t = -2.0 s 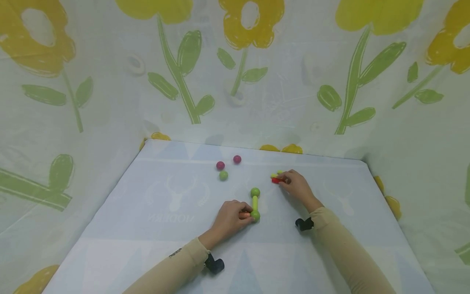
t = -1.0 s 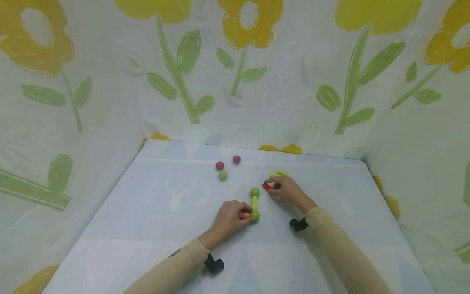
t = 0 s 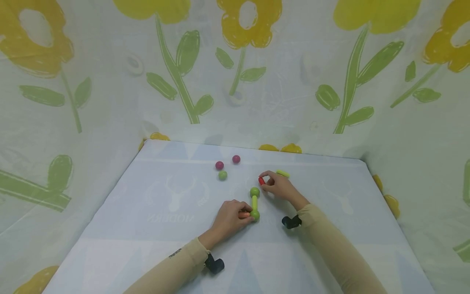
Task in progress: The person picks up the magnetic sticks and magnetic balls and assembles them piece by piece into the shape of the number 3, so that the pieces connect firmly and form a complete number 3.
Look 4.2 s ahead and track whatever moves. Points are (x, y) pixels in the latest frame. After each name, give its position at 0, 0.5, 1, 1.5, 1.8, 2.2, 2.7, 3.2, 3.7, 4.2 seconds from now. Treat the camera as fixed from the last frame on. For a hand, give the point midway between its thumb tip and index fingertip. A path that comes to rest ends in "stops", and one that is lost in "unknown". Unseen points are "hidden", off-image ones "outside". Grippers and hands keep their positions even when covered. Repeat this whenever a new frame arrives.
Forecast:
right hand: (259, 183) (254, 179) (253, 180) (254, 180) (254, 180) (254, 180) (253, 178) (253, 171) (247, 163) (240, 162)

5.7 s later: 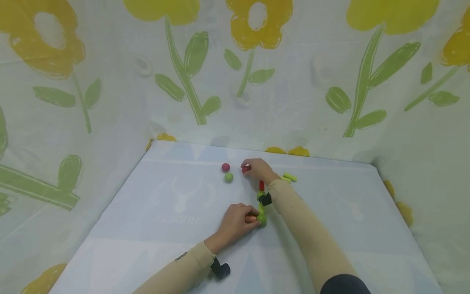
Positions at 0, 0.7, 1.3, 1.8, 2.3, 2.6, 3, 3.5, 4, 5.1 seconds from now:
red magnetic ball: (246, 168) (249, 169) (255, 168) (260, 170) (263, 173) stops
right hand: (242, 172) (245, 171) (253, 169) (258, 171) (261, 174) (260, 175) (261, 175) (261, 175) (262, 174) (286, 182)

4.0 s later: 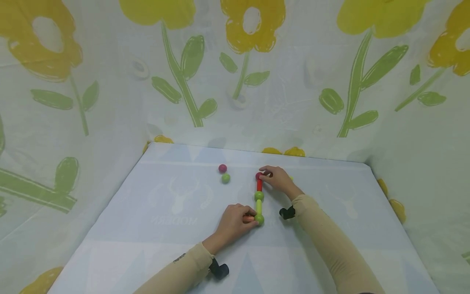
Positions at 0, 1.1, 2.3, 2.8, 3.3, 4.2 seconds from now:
yellow-green magnetic stick: hidden (283, 180) (274, 182) (272, 179) (265, 171) (248, 173)
right hand: (258, 175) (282, 182) (274, 184) (274, 181) (265, 173) (249, 175)

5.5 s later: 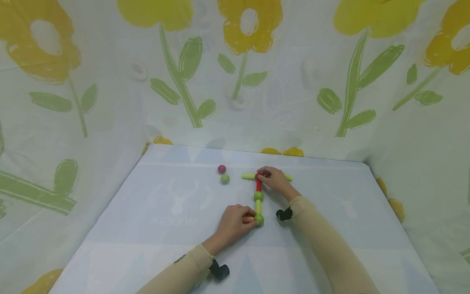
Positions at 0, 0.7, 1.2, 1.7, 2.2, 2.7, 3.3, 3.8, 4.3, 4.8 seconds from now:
green magnetic ball: (225, 179) (225, 179) (225, 179) (225, 179) (225, 177) (227, 177) (232, 175) (237, 174) stops
left hand: (257, 220) (255, 216) (234, 197) (221, 184) (224, 178) (226, 178) (231, 175) (235, 174) stops

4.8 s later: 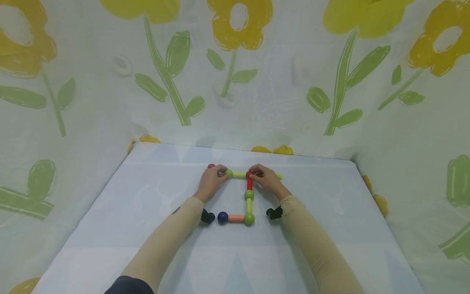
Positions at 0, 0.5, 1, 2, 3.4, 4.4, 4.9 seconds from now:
yellow-green magnetic stick: (279, 176) (279, 176) (277, 177) (273, 179) (265, 191) (237, 191) (238, 193)
right hand: (248, 174) (248, 175) (252, 174) (273, 180) (264, 191) (236, 194) (236, 195)

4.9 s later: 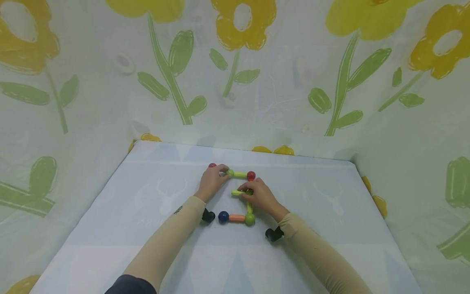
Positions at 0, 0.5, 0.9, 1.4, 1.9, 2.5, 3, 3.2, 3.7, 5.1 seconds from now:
red magnetic ball: (212, 165) (212, 165) (212, 165) (212, 165) (212, 165) (212, 165) (213, 167) (213, 167) (214, 170) (226, 191)
left hand: (228, 173) (228, 174) (228, 174) (228, 174) (226, 172) (213, 167) (210, 167) (211, 167) (212, 172) (225, 193)
right hand: (237, 195) (241, 194) (249, 194) stops

